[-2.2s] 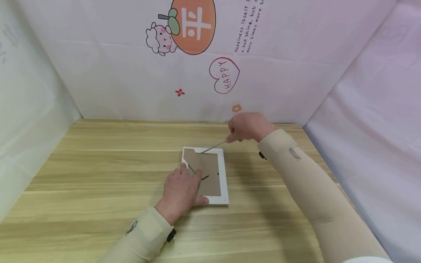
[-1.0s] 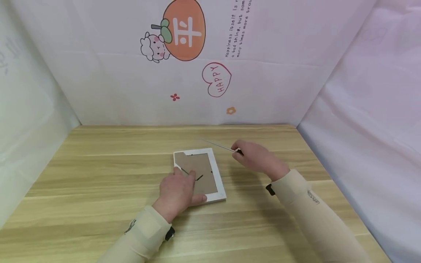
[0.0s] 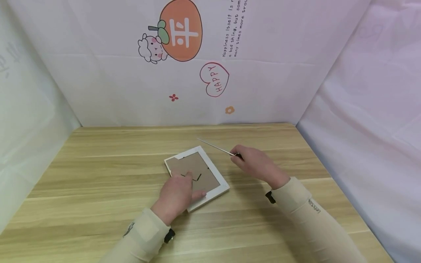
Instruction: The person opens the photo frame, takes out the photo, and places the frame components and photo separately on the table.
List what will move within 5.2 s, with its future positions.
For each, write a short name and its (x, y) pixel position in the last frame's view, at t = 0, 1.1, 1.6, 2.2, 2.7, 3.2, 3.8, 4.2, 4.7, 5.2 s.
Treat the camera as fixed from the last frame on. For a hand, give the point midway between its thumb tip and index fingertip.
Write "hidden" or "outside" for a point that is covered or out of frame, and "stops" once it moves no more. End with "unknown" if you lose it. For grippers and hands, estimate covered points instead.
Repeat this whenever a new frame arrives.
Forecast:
black and yellow screwdriver: (230, 153) (230, 157) (230, 159) (230, 162) (231, 162) (229, 164) (228, 171) (228, 172) stops
left hand: (201, 183) (188, 180) (191, 187) (191, 188) (194, 189) (197, 189) stops
right hand: (235, 157) (236, 162) (236, 164) (236, 166) (236, 167) (236, 168) (235, 172) stops

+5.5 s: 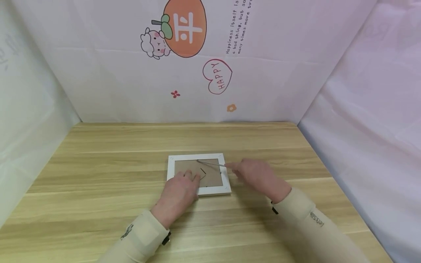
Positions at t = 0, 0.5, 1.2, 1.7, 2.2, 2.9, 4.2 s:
black and yellow screwdriver: (228, 167) (225, 155) (225, 155) (226, 161) (227, 161) (223, 152) (223, 153)
right hand: (234, 169) (233, 156) (233, 157) (235, 164) (236, 163) (238, 150) (238, 153)

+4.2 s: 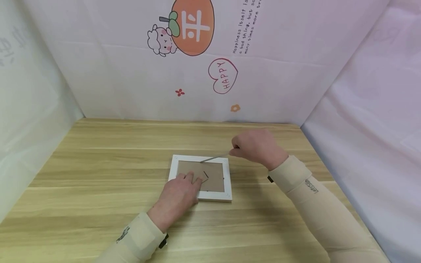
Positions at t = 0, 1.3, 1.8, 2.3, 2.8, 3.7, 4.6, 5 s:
black and yellow screwdriver: (228, 153) (244, 147) (255, 146) (259, 151) (258, 157) (263, 162) stops
left hand: (202, 190) (204, 189) (204, 189) (204, 189) (205, 190) (199, 165) (195, 167) (194, 167)
right hand: (243, 154) (250, 149) (262, 147) (270, 156) (268, 165) (236, 184) (224, 199) (227, 194)

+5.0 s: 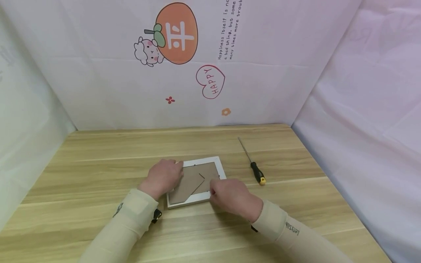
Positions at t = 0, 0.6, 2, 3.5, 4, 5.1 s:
white photo frame: (195, 181) (198, 181) (200, 177) (201, 176) (200, 175) (198, 173)
left hand: (185, 171) (183, 172) (181, 177) (181, 183) (179, 185) (182, 197)
right hand: (218, 196) (221, 191) (225, 177) (223, 170) (222, 167) (220, 164)

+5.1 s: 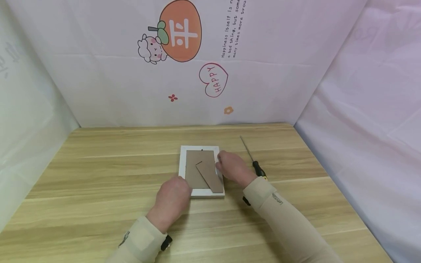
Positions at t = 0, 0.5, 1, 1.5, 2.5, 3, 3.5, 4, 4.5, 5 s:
white photo frame: (201, 171) (202, 171) (202, 170) (201, 168) (198, 162) (196, 160) (193, 158) (191, 157) (187, 155) (180, 157)
left hand: (184, 195) (193, 194) (192, 189) (192, 188) (217, 180) (214, 171) (206, 165) (203, 163) (195, 161) (186, 160)
right hand: (222, 163) (219, 172) (219, 174) (218, 169) (214, 165) (211, 160) (207, 154) (205, 149) (201, 164) (192, 173)

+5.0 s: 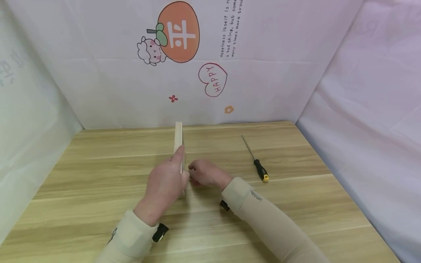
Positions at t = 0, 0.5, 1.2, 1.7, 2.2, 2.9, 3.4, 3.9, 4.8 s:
white photo frame: (180, 156) (179, 159) (190, 161) (199, 162) (201, 164) (200, 164) (200, 166) (200, 166) (196, 162)
photo of a plant: hidden (179, 158) (190, 161) (198, 161) (200, 163) stops
left hand: (186, 159) (179, 157) (184, 162) (190, 165) (190, 168) (192, 171) (188, 176) (190, 173) (185, 170)
right hand: (193, 172) (193, 176) (209, 173) (218, 174) (220, 172) (220, 169) (219, 169) (221, 166) (218, 166)

